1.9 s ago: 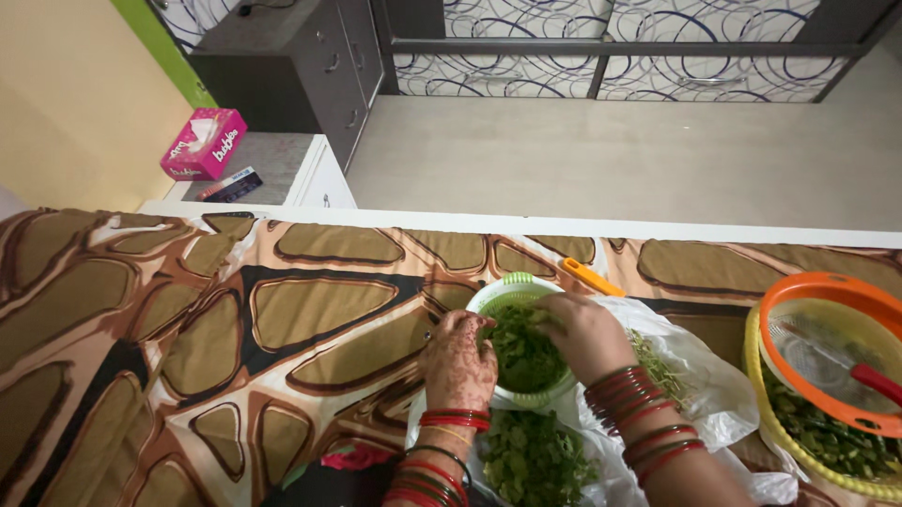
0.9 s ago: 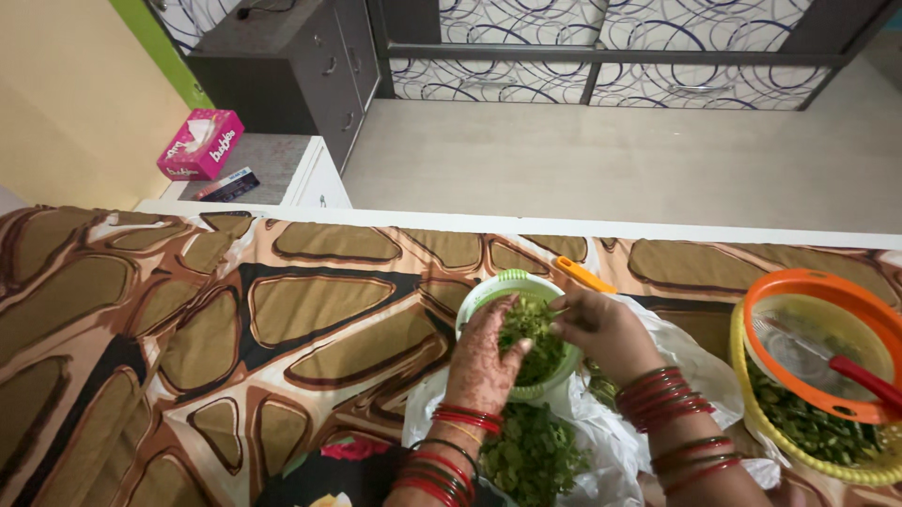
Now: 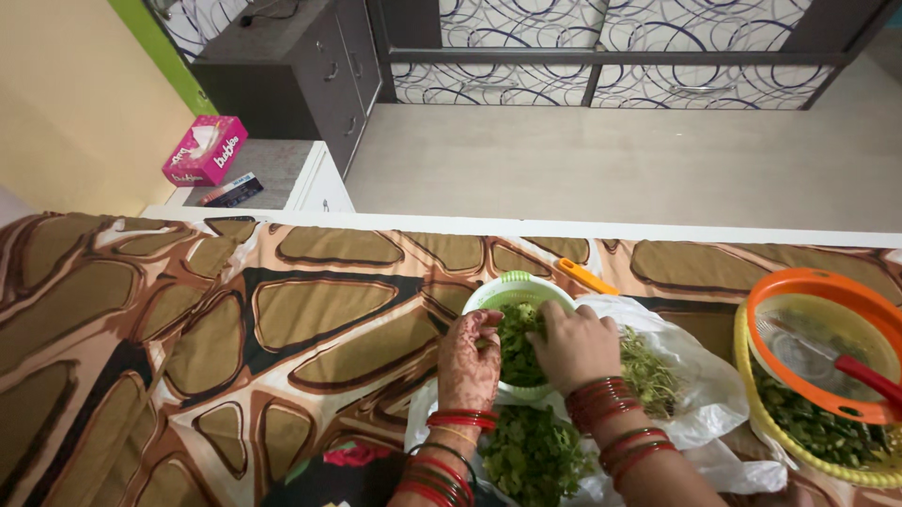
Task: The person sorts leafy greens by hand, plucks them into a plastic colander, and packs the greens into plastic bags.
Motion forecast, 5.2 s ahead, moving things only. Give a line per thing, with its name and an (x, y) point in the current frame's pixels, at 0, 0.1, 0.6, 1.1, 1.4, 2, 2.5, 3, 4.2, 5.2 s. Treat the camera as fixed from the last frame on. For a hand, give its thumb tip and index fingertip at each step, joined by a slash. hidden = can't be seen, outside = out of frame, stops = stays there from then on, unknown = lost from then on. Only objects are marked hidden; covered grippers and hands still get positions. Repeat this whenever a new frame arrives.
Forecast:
small bunch of coriander sprigs: hidden hidden hidden hidden hidden hidden hidden hidden (504, 330) (471, 353)
left hand: (490, 333)/(493, 314) (490, 332)/(494, 315) (510, 322)/(516, 308) (499, 322)/(503, 315) (492, 321)/(497, 315) (491, 333)/(496, 323) (495, 334)/(502, 325) (479, 331)/(482, 319) (479, 318)/(493, 335) (461, 316)/(473, 327)
right hand: (531, 335)/(546, 315) (534, 337)/(541, 313) (560, 333)/(557, 323) (611, 340)/(620, 332) (527, 375)/(529, 359) (524, 369)/(529, 361) (534, 363)/(539, 359) (523, 337)/(517, 330) (527, 354)/(515, 343) (508, 347)/(511, 323)

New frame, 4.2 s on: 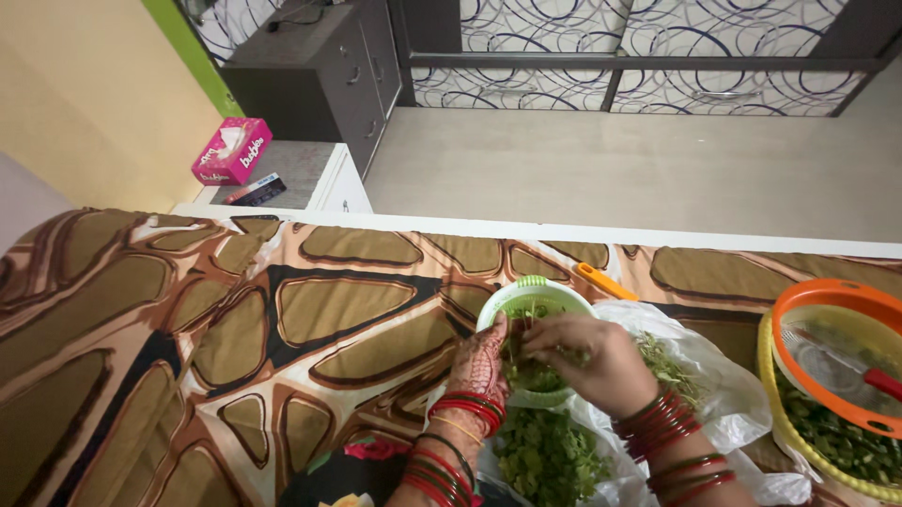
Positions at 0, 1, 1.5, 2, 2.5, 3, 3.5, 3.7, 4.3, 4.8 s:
small bunch of coriander sprigs: (521, 330) (488, 352) (492, 347) (510, 334) (477, 339) (477, 336) (515, 344) (512, 346) (546, 389) (569, 412)
left hand: (496, 317)/(510, 334) (478, 315)/(490, 326) (483, 316)/(496, 325) (496, 320)/(508, 322) (464, 311)/(478, 317) (472, 315)/(477, 320) (495, 328)/(512, 325) (493, 322)/(504, 325) (549, 382)/(562, 372) (570, 402)/(569, 406)
right hand: (545, 354)/(533, 343) (525, 347)/(528, 323) (559, 317)/(559, 313) (530, 351)/(525, 342) (529, 343)/(526, 330) (550, 327)/(548, 313) (549, 348)/(538, 340) (545, 362)/(527, 352) (581, 389)/(534, 358) (591, 425)/(586, 420)

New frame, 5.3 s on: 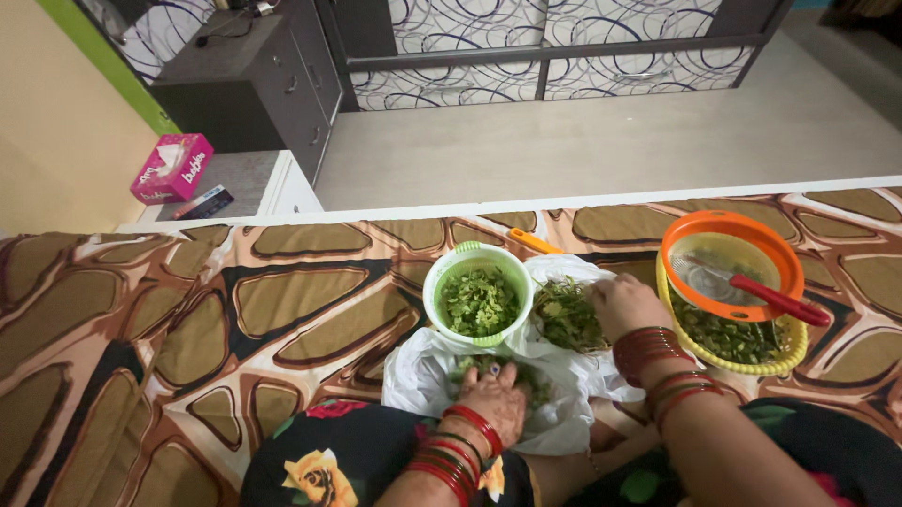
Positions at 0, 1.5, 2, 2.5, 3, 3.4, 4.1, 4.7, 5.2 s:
wilted coriander sprig: hidden hidden hidden (464, 284) (515, 266) (556, 257) hidden hidden hidden
left hand: (521, 404)/(517, 397) (437, 290)/(439, 287) (434, 292)/(435, 286) (464, 294)/(456, 278) (463, 289)/(448, 287) (468, 296)/(454, 293) (460, 298)/(448, 297) (465, 298)/(454, 301) (479, 295)/(479, 291)
right hand: (587, 290)/(595, 294) (476, 273)/(479, 267) (464, 293)/(463, 282) (478, 283)/(483, 278) (525, 258)/(526, 263) (573, 249)/(570, 254) (518, 340)/(508, 335) (482, 303)/(471, 277) (487, 298)/(483, 284)

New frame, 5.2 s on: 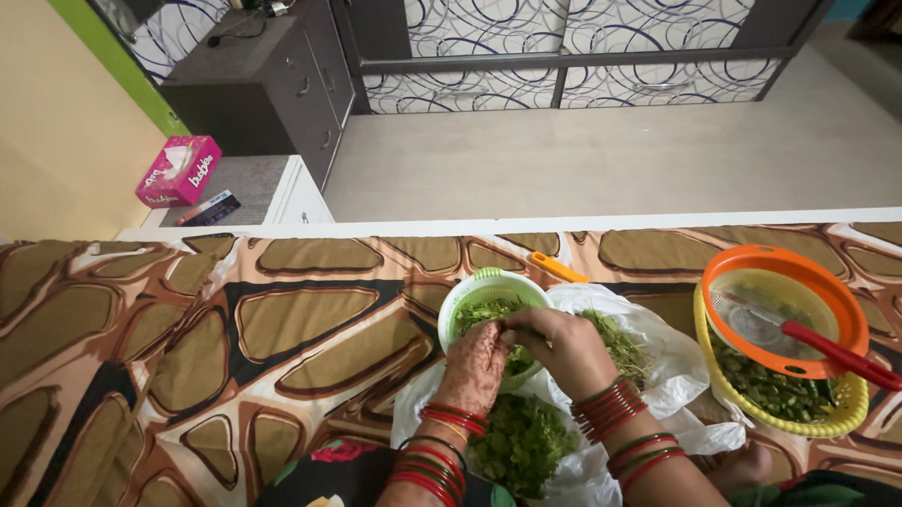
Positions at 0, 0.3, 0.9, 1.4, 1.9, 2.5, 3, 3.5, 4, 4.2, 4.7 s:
left hand: (509, 334)/(507, 328) (498, 344)/(498, 327) (512, 355)/(509, 380) (457, 395)/(452, 381) (471, 395)/(459, 389) (464, 346)/(454, 315) (468, 302)/(476, 311) (481, 312)/(486, 319) (495, 310)/(501, 320) (488, 311)/(493, 321) (476, 408)/(474, 410)
right hand: (520, 341)/(515, 325) (521, 339)/(515, 327) (569, 316)/(566, 317) (556, 426)/(554, 401) (509, 429)/(500, 410) (506, 325)/(510, 312) (522, 303)/(519, 291) (518, 301)/(516, 287) (516, 298)/(512, 295) (520, 301)/(521, 298) (533, 423)/(539, 412)

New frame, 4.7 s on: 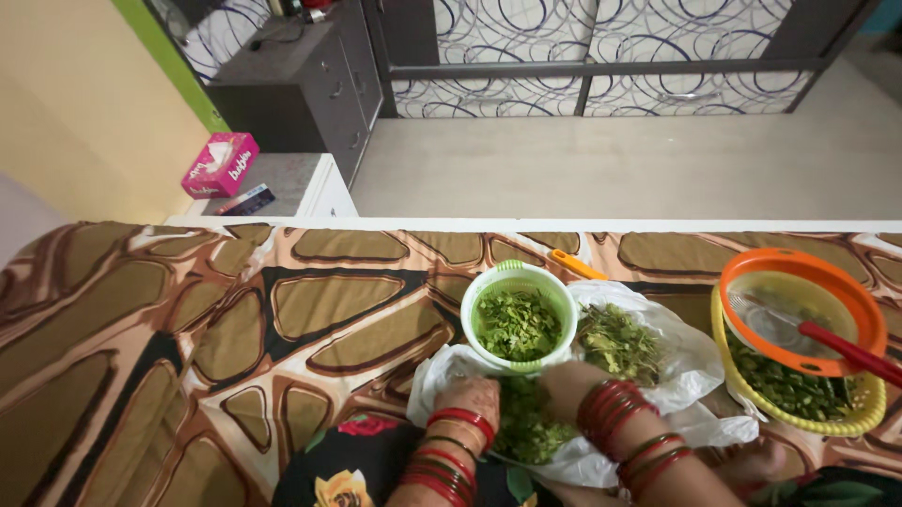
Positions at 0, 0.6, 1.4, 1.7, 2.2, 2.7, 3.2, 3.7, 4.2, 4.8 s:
small bunch of coriander sprigs: hidden hidden (539, 287) (536, 291) (485, 331) (487, 340) (477, 335) (495, 326) (503, 349) (522, 378)
left hand: (487, 401)/(485, 403) (483, 339)/(479, 332) (484, 311)/(495, 321) (484, 313)/(489, 318) (469, 296)/(501, 302) (473, 305)/(486, 313) (463, 302)/(474, 305) (481, 318)/(483, 310) (498, 331)/(504, 319) (519, 361)/(523, 377)
right hand: (542, 416)/(548, 406) (510, 341)/(510, 328) (553, 292)/(558, 286) (550, 294)/(552, 284) (513, 338)/(495, 328) (543, 296)/(543, 283) (532, 312)/(538, 302) (522, 323)/(517, 310) (505, 324)/(502, 300) (573, 342)/(570, 340)

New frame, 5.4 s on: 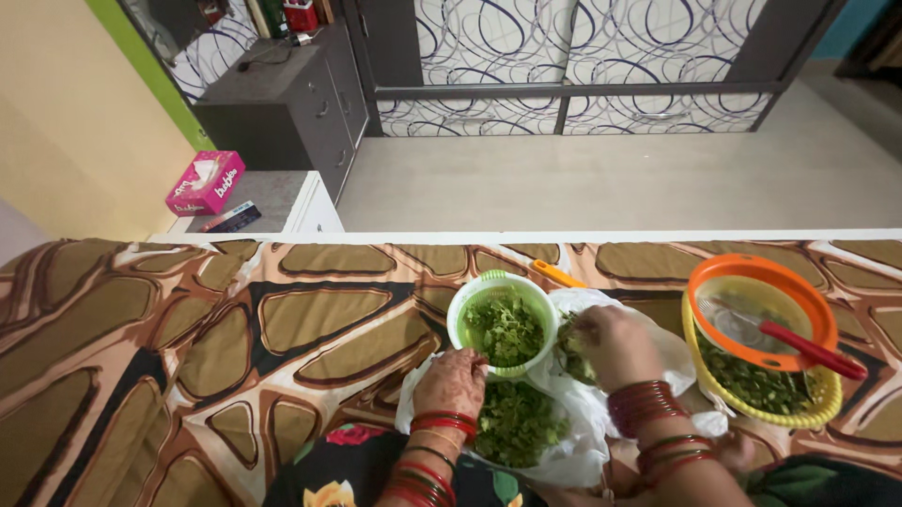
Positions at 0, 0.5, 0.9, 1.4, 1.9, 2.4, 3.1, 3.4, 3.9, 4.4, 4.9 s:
small bunch of coriander leaves: hidden hidden (490, 316) (469, 323) (467, 314) (499, 309) (504, 304) (498, 313) (492, 318) (507, 328) hidden
left hand: (485, 364)/(480, 359) (483, 316)/(483, 302) (483, 300)/(494, 309) (459, 297)/(468, 303) (455, 292)/(467, 301) (500, 312)/(495, 313) (486, 309)/(491, 311) (491, 324)/(500, 326) (493, 317)/(493, 313) (504, 319)/(499, 327) (539, 407)/(529, 405)
right hand: (579, 333)/(584, 331) (502, 318)/(505, 314) (499, 287)/(503, 283) (517, 315)/(516, 304) (511, 311)/(511, 303) (509, 306)/(506, 294) (490, 318)/(495, 284) (499, 317)/(491, 287) (502, 324)/(489, 302) (515, 320)/(510, 314) (584, 328)/(586, 324)

